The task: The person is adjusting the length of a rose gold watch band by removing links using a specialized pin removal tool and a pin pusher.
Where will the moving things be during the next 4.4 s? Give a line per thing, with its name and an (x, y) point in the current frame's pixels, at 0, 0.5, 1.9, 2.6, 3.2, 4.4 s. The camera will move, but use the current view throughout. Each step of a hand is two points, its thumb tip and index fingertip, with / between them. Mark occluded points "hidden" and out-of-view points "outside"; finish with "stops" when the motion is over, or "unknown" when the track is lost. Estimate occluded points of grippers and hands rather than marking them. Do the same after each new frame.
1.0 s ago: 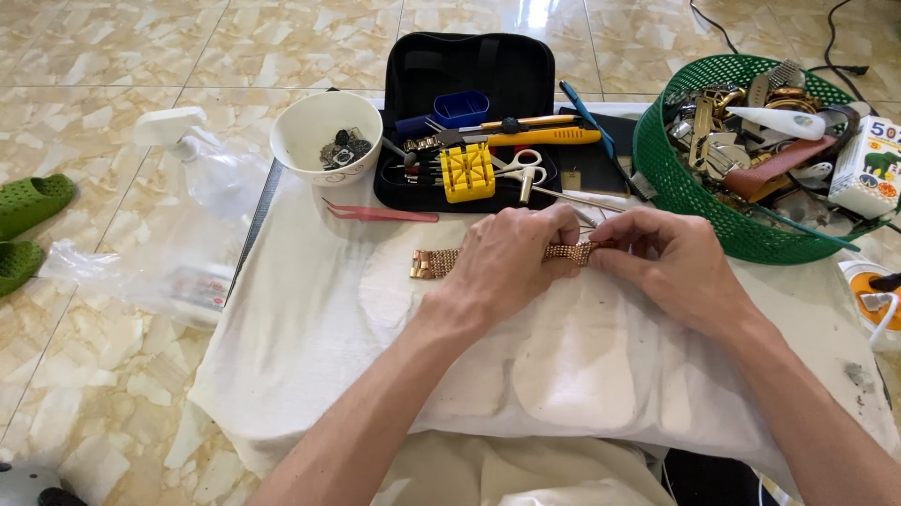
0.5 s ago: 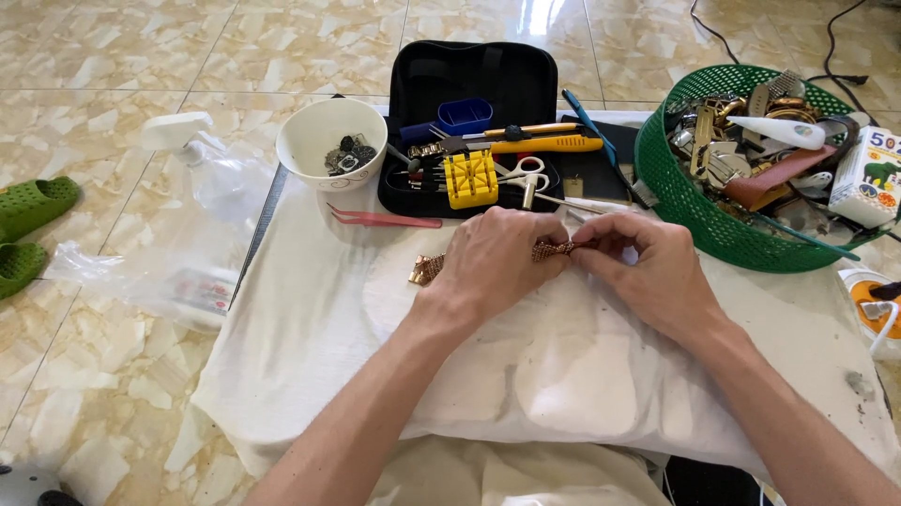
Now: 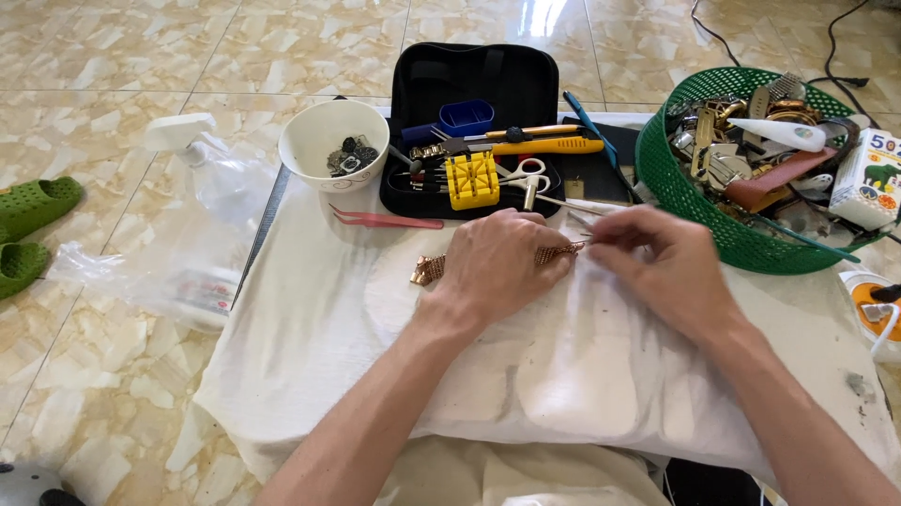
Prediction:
short rose gold link piece: (600, 247) (627, 245) stops
small watchmaker's hammer: (581, 207) (581, 208) (575, 230) (575, 230) (575, 230) hidden
left hand: (564, 254)/(571, 248) (570, 255)/(570, 250) (576, 250)/(570, 249) (569, 242)/(564, 244) (573, 238)/(559, 241) (580, 242)/(561, 240)
right hand: (589, 258)/(591, 233) (590, 243)/(587, 231) (611, 214)/(601, 199) (609, 215)/(606, 190) (608, 219)/(604, 198) (583, 228)/(584, 213)

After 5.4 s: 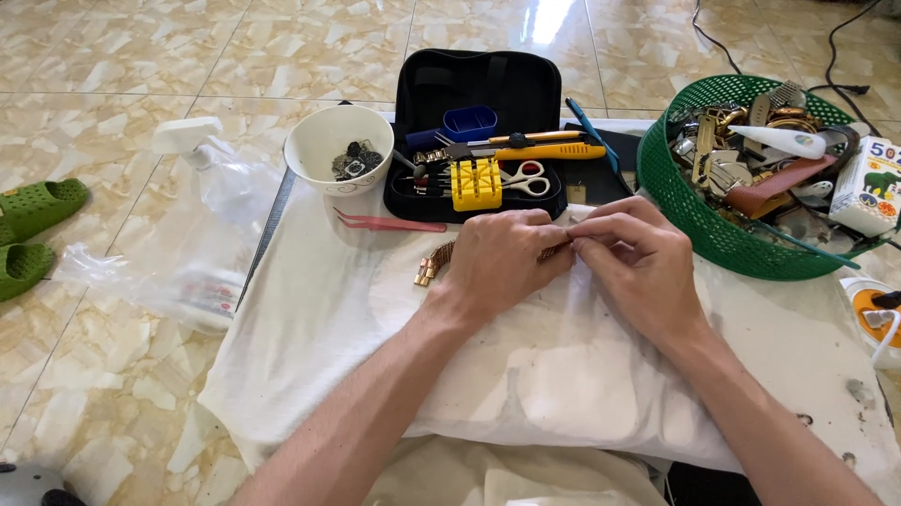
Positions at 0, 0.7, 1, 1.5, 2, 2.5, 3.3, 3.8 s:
small watchmaker's hammer: hidden (587, 214) (615, 206) (631, 227) (630, 232) stops
right hand: (580, 240)/(572, 228) (600, 221)/(597, 213) (632, 215)/(625, 207) (653, 231)/(645, 229) (652, 234)/(642, 234) stops

